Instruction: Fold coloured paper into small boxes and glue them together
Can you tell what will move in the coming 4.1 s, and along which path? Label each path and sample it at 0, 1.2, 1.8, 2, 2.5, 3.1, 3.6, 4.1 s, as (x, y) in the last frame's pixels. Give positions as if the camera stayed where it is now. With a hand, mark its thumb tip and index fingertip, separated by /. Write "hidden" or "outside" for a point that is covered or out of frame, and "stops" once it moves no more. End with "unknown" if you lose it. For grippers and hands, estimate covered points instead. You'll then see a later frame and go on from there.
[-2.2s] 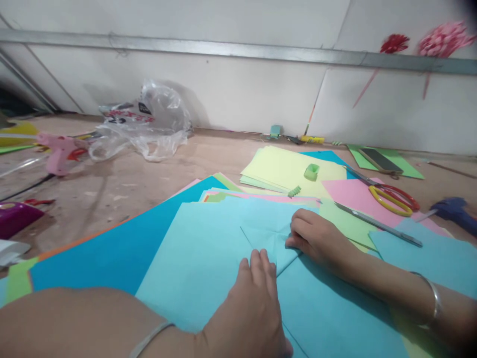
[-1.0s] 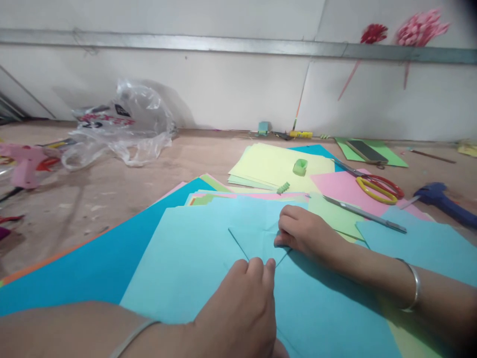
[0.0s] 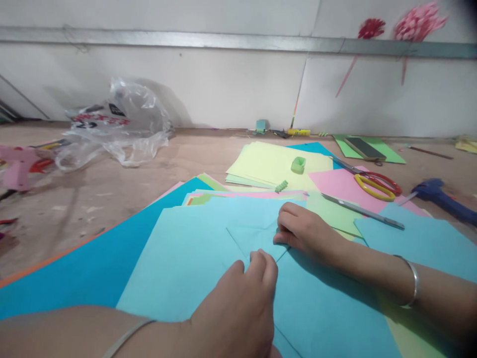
light blue folded paper: (258, 240) (262, 234) (266, 215) (272, 207) (275, 216) (270, 228) stops
left hand: (280, 344)/(267, 279) (287, 341)/(262, 287) (255, 266)/(257, 270) (244, 254)/(255, 252) (245, 230)/(244, 236) (269, 308)/(265, 266) (271, 309)/(268, 265) (267, 309)/(266, 270)
right hand: (275, 234)/(285, 236) (296, 239)/(308, 228) (304, 199)/(293, 196) (304, 193)/(283, 189) (288, 245)/(284, 247) (275, 242)/(293, 238) (274, 240)/(294, 233) (274, 239)/(297, 231)

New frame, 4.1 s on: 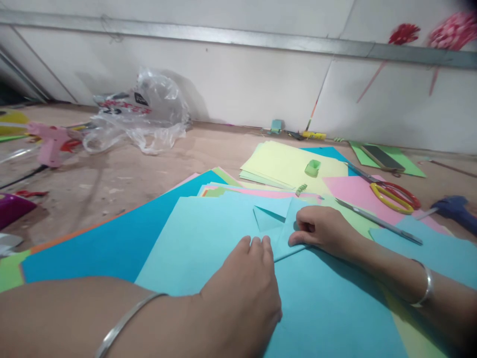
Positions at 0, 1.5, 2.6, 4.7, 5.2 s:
light blue folded paper: (280, 228) (284, 226) (285, 227) (283, 218) (284, 219)
left hand: (274, 307)/(275, 269) (289, 323)/(266, 265) (280, 315)/(267, 263) (279, 257)/(259, 240) (273, 246)/(259, 236)
right hand: (284, 239)/(308, 234) (307, 249)/(325, 235) (313, 245)/(325, 236) unknown

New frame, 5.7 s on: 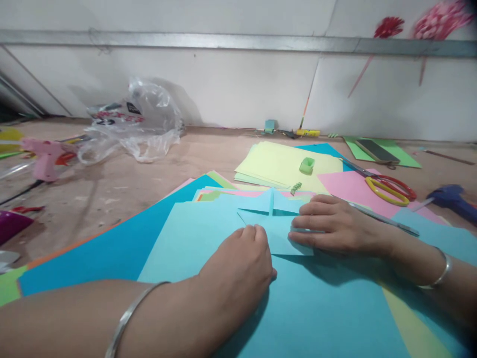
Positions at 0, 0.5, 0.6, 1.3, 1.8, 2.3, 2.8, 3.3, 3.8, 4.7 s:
left hand: (268, 267)/(255, 257) (270, 282)/(275, 250) (271, 285)/(276, 251) (276, 289)/(282, 254) (273, 288)/(282, 256) (267, 270)/(265, 278) (276, 246)/(281, 249) (277, 245)/(280, 253) (257, 251)/(283, 252) (269, 251)/(275, 261)
right hand: (305, 236)/(296, 239) (290, 224)/(298, 226) (289, 220)/(295, 226) (280, 224)/(294, 224) (278, 223)/(293, 225) (279, 221)/(291, 223) stops

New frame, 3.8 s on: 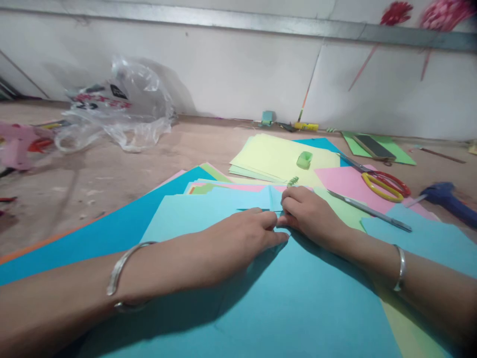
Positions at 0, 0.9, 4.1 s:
left hand: (251, 246)/(278, 247) (263, 246)/(269, 256) (258, 259)/(269, 262)
right hand: (274, 213)/(287, 217) (275, 212)/(287, 216) (295, 249)/(296, 261)

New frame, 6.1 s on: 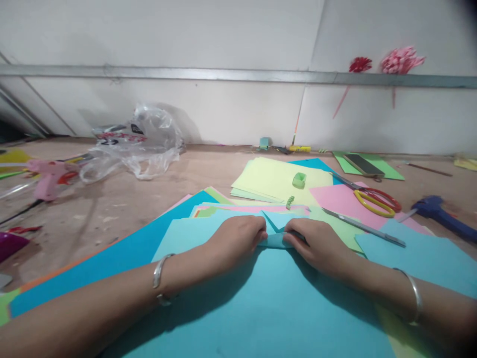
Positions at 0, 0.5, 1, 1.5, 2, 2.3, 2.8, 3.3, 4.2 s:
light blue folded paper: (277, 232) (278, 235) (276, 231) (275, 229) (281, 224) (280, 217) (276, 210) (277, 214) (278, 215)
left hand: (261, 232)/(258, 240) (262, 231)/(260, 238) (262, 230)/(262, 229) (262, 231)/(263, 220) (266, 219)/(261, 207) (270, 217)/(258, 219) (268, 208)/(256, 216) (273, 212)/(261, 218) (257, 215)/(266, 210)
right hand: (287, 235)/(289, 241) (290, 234)/(295, 243) (289, 234)/(293, 237) (287, 231)/(277, 219) (293, 223)/(287, 196) (293, 219)/(294, 191) (289, 217)/(293, 193) (288, 218)/(289, 216) (296, 221)/(291, 220)

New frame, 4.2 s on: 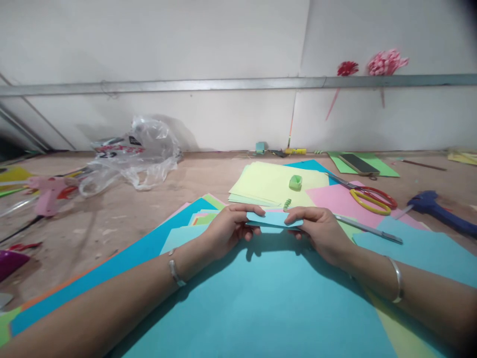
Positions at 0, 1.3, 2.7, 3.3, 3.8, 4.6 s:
light blue folded paper: (274, 219) (274, 240) (288, 241) (277, 239) (284, 247) (282, 248)
left hand: (254, 220)/(262, 214) (260, 245)/(281, 231) (286, 248)/(279, 268) (284, 247)/(282, 235) (279, 247)/(276, 251) (278, 248)/(274, 252)
right hand: (292, 224)/(287, 223) (291, 242)/(281, 246) (303, 234)/(304, 243) (296, 240)/(290, 249) (293, 245)/(290, 247) (305, 249)/(291, 255)

